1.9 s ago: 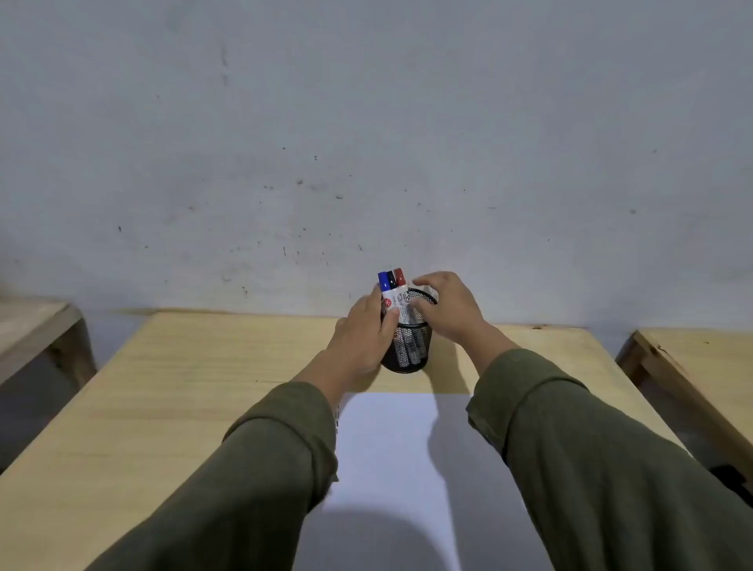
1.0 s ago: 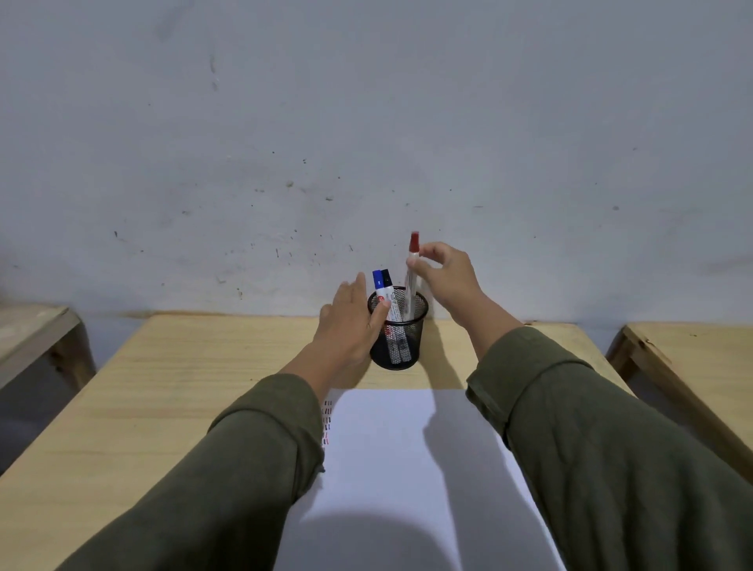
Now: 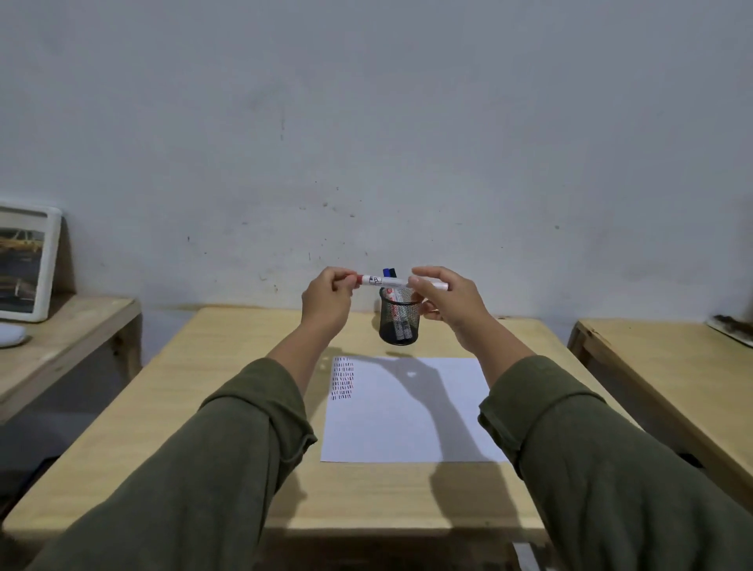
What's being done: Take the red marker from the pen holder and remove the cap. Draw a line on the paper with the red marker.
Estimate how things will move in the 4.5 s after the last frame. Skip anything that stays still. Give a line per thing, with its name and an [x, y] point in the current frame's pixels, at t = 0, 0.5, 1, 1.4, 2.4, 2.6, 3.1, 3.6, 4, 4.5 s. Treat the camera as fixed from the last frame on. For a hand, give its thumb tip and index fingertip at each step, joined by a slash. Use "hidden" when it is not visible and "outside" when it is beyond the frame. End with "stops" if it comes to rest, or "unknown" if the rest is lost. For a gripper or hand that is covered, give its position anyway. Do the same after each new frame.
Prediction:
red marker: [400, 283] [431, 284] [428, 284] [423, 283] [401, 372] [396, 378] [378, 379] [374, 384] [372, 385] [378, 382]
red marker cap: [355, 279] [381, 281] [377, 287] [369, 291] [303, 382] [306, 383] [312, 387] stops
left hand: [348, 274]/[356, 276] [376, 277]/[385, 273] [367, 282]/[379, 288] [358, 280]/[368, 305] [312, 383]/[317, 385] [321, 391]/[318, 391] [334, 414]/[312, 394] [335, 416]/[312, 398] [335, 416]/[313, 399] [334, 408]/[316, 383]
right hand: [409, 280]/[410, 274] [401, 273]/[395, 277] [394, 280]/[394, 284] [391, 280]/[389, 285] [370, 365]/[365, 364] [360, 379]/[361, 376] [348, 390]/[346, 388] [346, 392]/[341, 390] [345, 393]/[341, 391] [349, 388]/[345, 385]

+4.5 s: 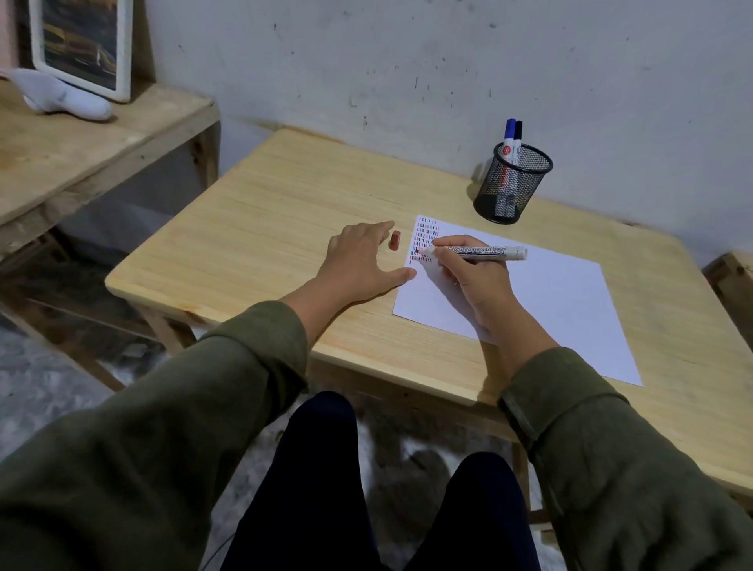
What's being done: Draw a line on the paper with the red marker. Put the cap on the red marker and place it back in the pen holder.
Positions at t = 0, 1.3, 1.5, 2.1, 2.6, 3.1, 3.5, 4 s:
red marker: [473, 253] [585, 127] [580, 123] [585, 51] [536, 123] [552, 113] [571, 82] [540, 136]
red marker cap: [394, 240] [496, 134] [498, 126] [499, 56] [535, 68] [541, 80] [581, 59] [541, 113]
left hand: [414, 268]/[397, 237] [488, 129]/[492, 127] [494, 112]/[495, 117] [485, 56]/[490, 40] [536, 54]/[530, 37] [517, 94]/[514, 81] [521, 149]/[501, 122] [514, 157]/[509, 140]
right hand: [437, 251]/[434, 246] [522, 128]/[519, 131] [518, 121]/[514, 128] [546, 74]/[538, 54] [519, 120]/[526, 90] [528, 132]/[549, 98] [553, 107]/[595, 38] [529, 151]/[534, 101]

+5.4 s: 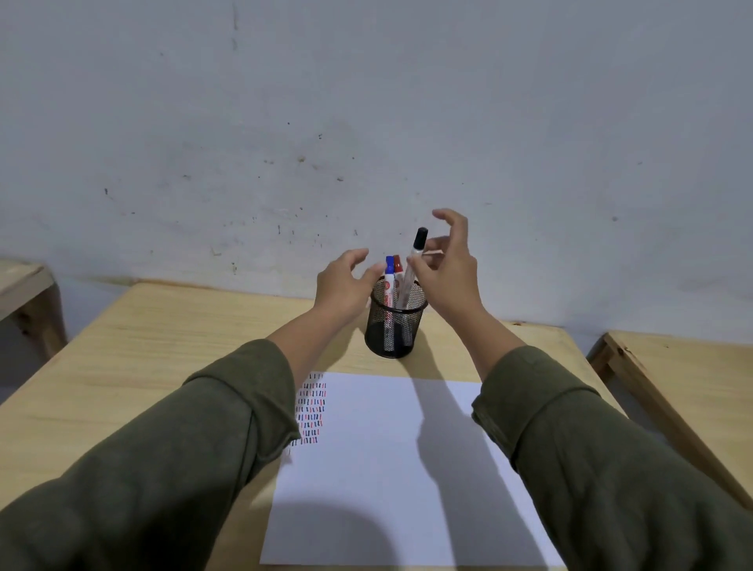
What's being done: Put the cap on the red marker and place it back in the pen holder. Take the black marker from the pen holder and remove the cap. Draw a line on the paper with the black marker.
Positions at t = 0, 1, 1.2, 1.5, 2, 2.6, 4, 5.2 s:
black marker: [411, 270] [397, 286] [418, 301] [416, 305] [402, 318] [381, 384] [356, 431] [368, 415]
black marker cap: [420, 238] [328, 304] [342, 302] [341, 310] [310, 317] [253, 382] [258, 400] [258, 400]
left hand: [384, 262]/[366, 249] [330, 273]/[333, 295] [337, 289]/[342, 282] [332, 304]/[347, 297] [298, 292]/[316, 328] [264, 383]/[258, 382] [290, 478]/[255, 416] [249, 413]/[252, 370]
right hand: [414, 254]/[433, 215] [371, 290]/[369, 278] [372, 293]/[362, 296] [369, 302]/[359, 306] [356, 314]/[349, 319] [341, 377]/[332, 384] [315, 448]/[311, 445] [326, 424]/[321, 419]

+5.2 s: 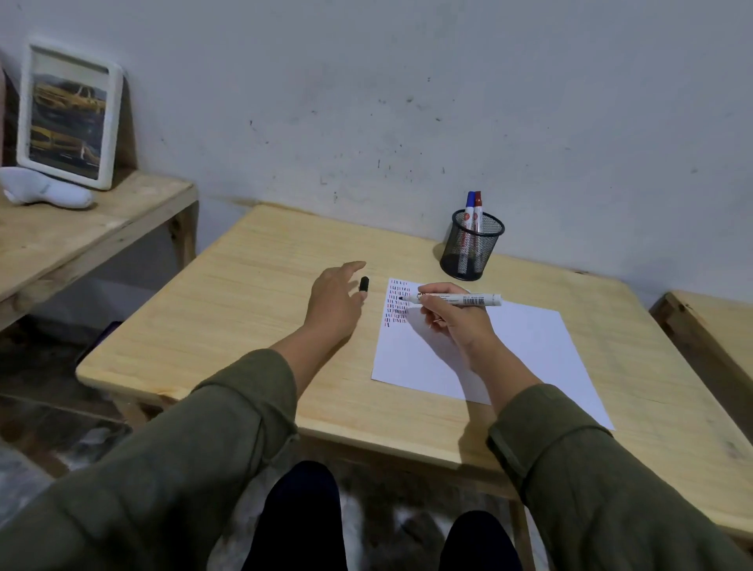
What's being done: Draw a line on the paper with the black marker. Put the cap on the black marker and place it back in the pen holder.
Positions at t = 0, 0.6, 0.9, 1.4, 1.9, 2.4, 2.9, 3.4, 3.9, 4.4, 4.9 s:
black marker: [452, 300] [488, 253] [498, 239] [506, 229] [516, 225] [466, 215] [479, 244] [514, 192] [491, 207] [477, 224] [476, 224]
black marker cap: [364, 284] [411, 240] [430, 232] [445, 227] [458, 218] [423, 205] [462, 197] [528, 149] [498, 179] [479, 200] [479, 196]
blue marker: [467, 231] [467, 231] [467, 231] [467, 231] [467, 231] [467, 231] [467, 231] [467, 231] [467, 231] [467, 231] [481, 224]
left hand: [358, 291]/[360, 262] [399, 241]/[408, 234] [417, 232]/[429, 226] [438, 218]/[451, 221] [457, 207]/[458, 210] [417, 201]/[417, 194] [465, 190]/[464, 182] [472, 203]/[457, 190] [472, 221]/[463, 206] stops
right hand: [420, 300]/[417, 295] [461, 240]/[455, 243] [467, 225]/[461, 227] [477, 218]/[467, 219] [485, 211]/[473, 213] [501, 205]/[475, 205] [476, 233]/[471, 225] [515, 185]/[538, 124] [491, 206]/[496, 167] [480, 220]/[469, 184] [475, 213]/[484, 193]

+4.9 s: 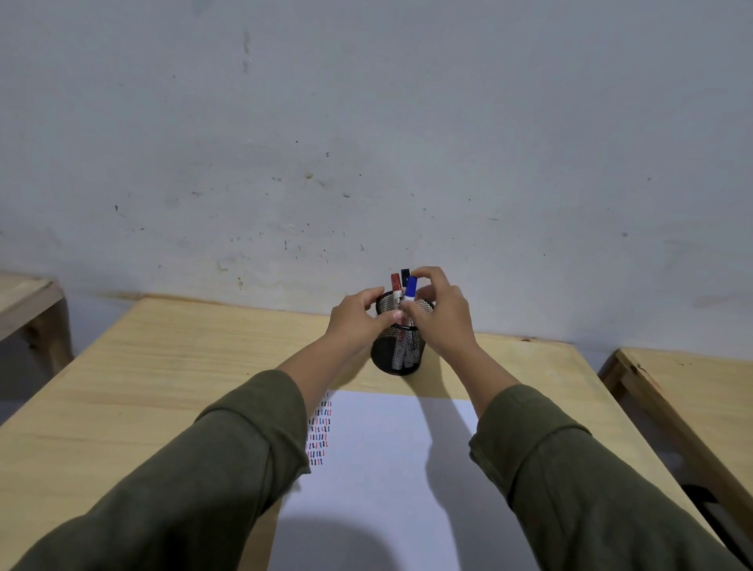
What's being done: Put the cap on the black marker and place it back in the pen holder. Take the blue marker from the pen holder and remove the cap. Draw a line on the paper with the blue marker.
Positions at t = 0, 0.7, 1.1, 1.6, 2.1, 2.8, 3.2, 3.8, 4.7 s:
blue marker: [407, 318] [428, 298] [385, 343] [432, 373] [421, 369] [383, 437] [376, 471] [359, 478] [355, 477]
blue marker cap: [411, 286] [415, 241] [350, 290] [341, 335] [335, 337] [265, 425] [266, 442] [264, 451] [264, 451]
left hand: [401, 313]/[382, 288] [409, 239]/[409, 230] [358, 278]/[357, 279] [358, 321]/[358, 326] [319, 314]/[344, 338] [259, 418]/[259, 404] [279, 451]/[262, 440] [294, 486]/[257, 413] [291, 486]/[256, 414]
right hand: [401, 301]/[409, 275] [421, 262]/[449, 219] [387, 351]/[395, 320] [402, 318]/[382, 328] [387, 328]/[372, 338] [355, 396]/[348, 409] [349, 429]/[340, 441] [328, 465]/[326, 466] [327, 464]/[325, 469]

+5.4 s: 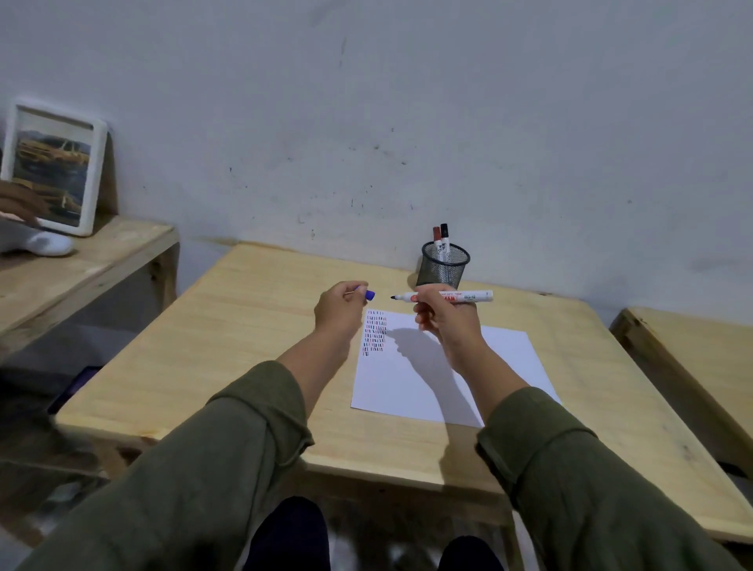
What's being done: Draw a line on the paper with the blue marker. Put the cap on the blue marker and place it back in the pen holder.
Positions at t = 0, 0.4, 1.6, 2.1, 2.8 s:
blue marker: [444, 297] [451, 276] [440, 264] [469, 235] [444, 238]
blue marker cap: [369, 294] [394, 275] [411, 235] [473, 198] [445, 209]
left hand: [362, 289]/[370, 286] [384, 272]/[396, 273] [405, 228]/[403, 224] [436, 238]/[423, 227] [437, 251]/[429, 239]
right hand: [417, 294]/[414, 295] [423, 273]/[420, 274] [450, 246]/[429, 249] [458, 239]/[473, 190] [442, 240]/[443, 196]

